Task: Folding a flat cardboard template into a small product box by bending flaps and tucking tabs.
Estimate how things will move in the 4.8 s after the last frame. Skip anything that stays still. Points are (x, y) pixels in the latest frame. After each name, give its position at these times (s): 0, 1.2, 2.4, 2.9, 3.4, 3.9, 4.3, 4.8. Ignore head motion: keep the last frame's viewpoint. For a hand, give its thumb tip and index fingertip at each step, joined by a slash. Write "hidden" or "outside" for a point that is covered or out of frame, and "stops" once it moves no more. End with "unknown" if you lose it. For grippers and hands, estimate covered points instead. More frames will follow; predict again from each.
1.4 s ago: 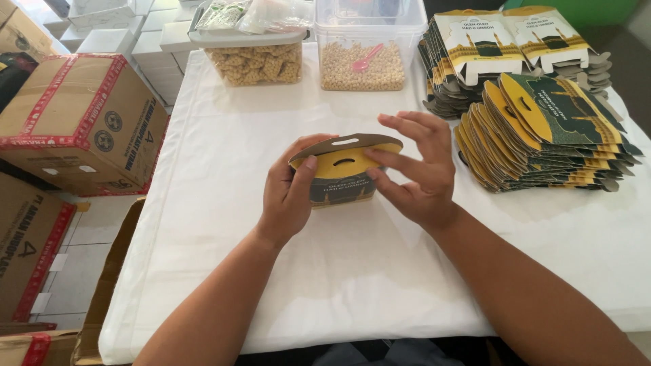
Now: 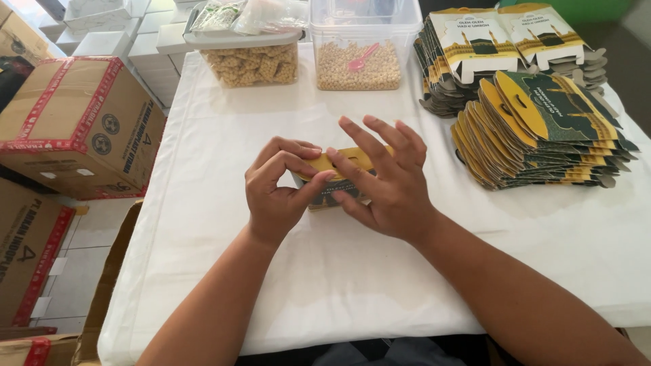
green and yellow cardboard gift box: (336, 179) (347, 172) (120, 355) hidden hidden hidden hidden hidden
green and yellow cardboard gift box: (555, 107) (555, 107) (555, 107) (555, 107) (555, 107) (564, 125) outside (327, 140)
left hand: (336, 170)/(313, 175) (340, 207)/(333, 167) (18, 331)/(9, 333) (151, 123)/(141, 101) (355, 178)/(352, 151) (338, 180)/(332, 154) (338, 180)/(333, 150) (290, 126)/(298, 116)
right hand: (331, 192)/(323, 156) (344, 205)/(351, 151) (351, 224)/(335, 183) (352, 227)/(335, 182) (423, 148)/(436, 130) (556, 178)/(601, 105) outside (377, 129)/(378, 95)

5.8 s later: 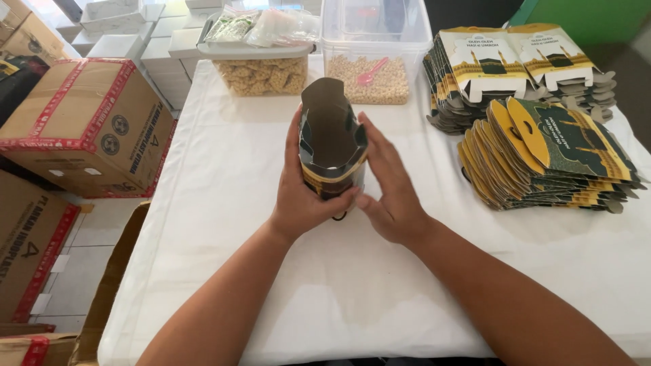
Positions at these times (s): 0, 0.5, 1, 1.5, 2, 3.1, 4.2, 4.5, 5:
green and yellow cardboard gift box: (332, 147) (346, 162) (356, 171) (353, 166) (345, 167) (353, 163) stops
left hand: (361, 190)/(297, 108) (364, 202)/(295, 124) (348, 198)/(355, 173) (335, 175)/(342, 166) (328, 163)/(327, 141) (355, 191)/(352, 173) (357, 192)/(347, 164) (353, 191)/(348, 174) (354, 191)/(345, 178)
right hand: (358, 201)/(352, 127) (367, 180)/(367, 155) (364, 187)/(366, 152) (382, 168)/(373, 154) (393, 177)/(388, 136) (359, 192)/(362, 178) (360, 193)/(359, 175) (361, 193)/(358, 170) (368, 189)/(368, 176)

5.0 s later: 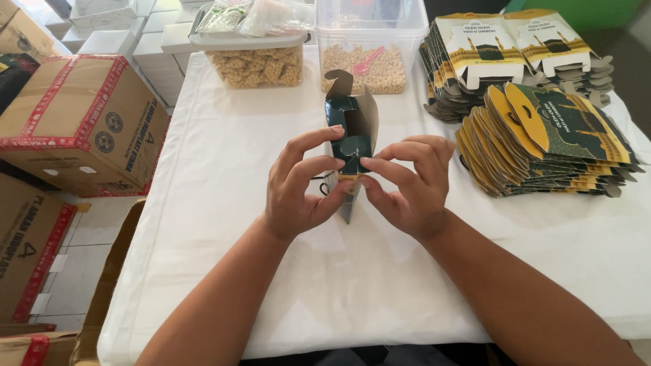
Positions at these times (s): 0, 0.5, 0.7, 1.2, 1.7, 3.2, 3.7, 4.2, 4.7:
green and yellow cardboard gift box: (350, 151) (349, 152) (348, 152) (346, 152) (343, 153) (353, 151) (346, 149) (343, 145) (337, 141)
left hand: (351, 179)/(342, 165) (350, 178)/(350, 169) (350, 176)/(351, 169) (355, 187)/(359, 150) (353, 192)/(344, 151) (359, 186)/(355, 169) (363, 184)/(352, 173) (356, 183)/(356, 171) (354, 175)/(328, 148)
right hand: (365, 177)/(365, 163) (373, 164)/(362, 158) (375, 161)/(358, 156) (362, 184)/(363, 163) (350, 193)/(362, 169) (368, 178)/(386, 135) (368, 175)/(376, 160) (359, 180)/(363, 168) (360, 205)/(346, 152)

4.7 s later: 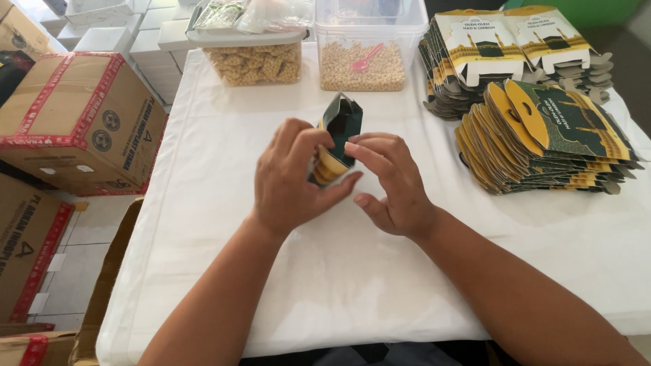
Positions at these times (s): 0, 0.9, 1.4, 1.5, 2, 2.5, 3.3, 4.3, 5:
green and yellow cardboard gift box: (338, 138) (353, 140) (362, 156) (363, 154) (361, 152) (359, 150) (346, 153) (331, 163) (328, 159)
left hand: (355, 172)/(328, 144) (336, 154)/(322, 136) (356, 174)/(356, 142) (356, 174)/(355, 142) (357, 171)/(355, 141) (355, 170)/(350, 142) (344, 172)/(342, 147) (343, 181)/(345, 171) (337, 169)/(331, 167)
right hand: (361, 202)/(346, 149) (414, 133)/(396, 131) (351, 160)/(361, 155) (349, 161)/(361, 159) (358, 154)/(362, 164) (372, 150)/(357, 139) (381, 157)/(355, 135) (355, 167)/(337, 151) (344, 183)/(345, 157)

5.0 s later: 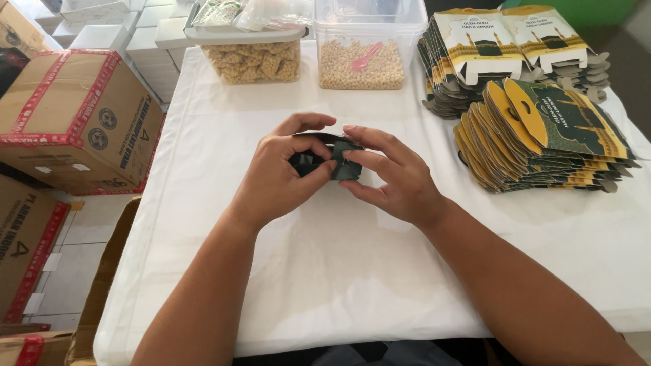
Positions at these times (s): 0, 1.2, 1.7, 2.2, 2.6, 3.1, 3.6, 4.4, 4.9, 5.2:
green and yellow cardboard gift box: (327, 158) (328, 150) (331, 142) (331, 140) (330, 135) (343, 135) (369, 167) (358, 150) (357, 151) (360, 128)
left hand: (335, 168)/(329, 165) (339, 162)/(331, 158) (327, 158)/(318, 125) (323, 150)/(305, 132) (321, 137)/(293, 111) (354, 196)/(323, 102) (376, 200)/(364, 159) (365, 180)/(342, 142) (369, 188)/(346, 140) (376, 202)/(358, 119)
right hand: (342, 181)/(343, 155) (349, 168)/(353, 141) (358, 156)/(363, 134) (357, 156)/(367, 140) (345, 175)/(366, 148) (345, 185)/(360, 149) (398, 169)/(386, 140) (364, 155)/(374, 114) (360, 161)/(374, 112) (358, 160)/(395, 99)

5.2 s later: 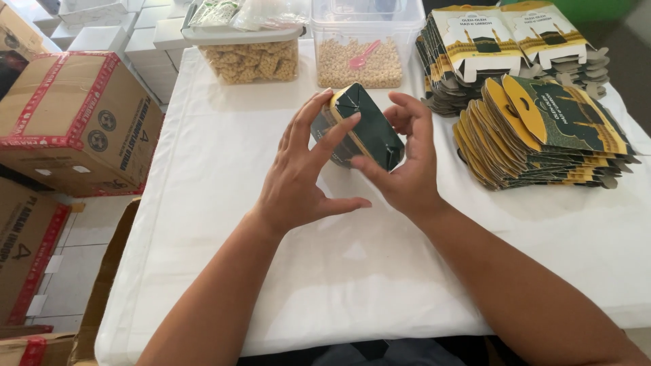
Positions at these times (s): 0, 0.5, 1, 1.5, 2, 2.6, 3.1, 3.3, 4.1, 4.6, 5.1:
green and yellow cardboard gift box: (358, 128) (348, 155) (354, 165) (355, 164) (364, 152) (347, 94) (343, 127) (335, 142) (337, 152) (331, 144) (329, 145)
left hand: (376, 202)/(356, 119) (347, 171)/(329, 134) (363, 200)/(339, 153) (361, 203)/(338, 151) (343, 171)/(349, 130) (306, 121)/(309, 108) (334, 145)/(277, 90) (355, 164)/(292, 88) (340, 164)/(334, 108) (354, 169)/(293, 87) (310, 154)/(281, 85)
right hand: (357, 160)/(393, 98) (346, 173)/(371, 122) (350, 189)/(371, 150) (351, 188)/(371, 149) (342, 170)/(396, 110) (379, 126)/(382, 104) (369, 130)/(365, 119) (371, 140)/(353, 126) (353, 166)/(346, 141) (351, 177)/(366, 162) (350, 162)/(351, 158)

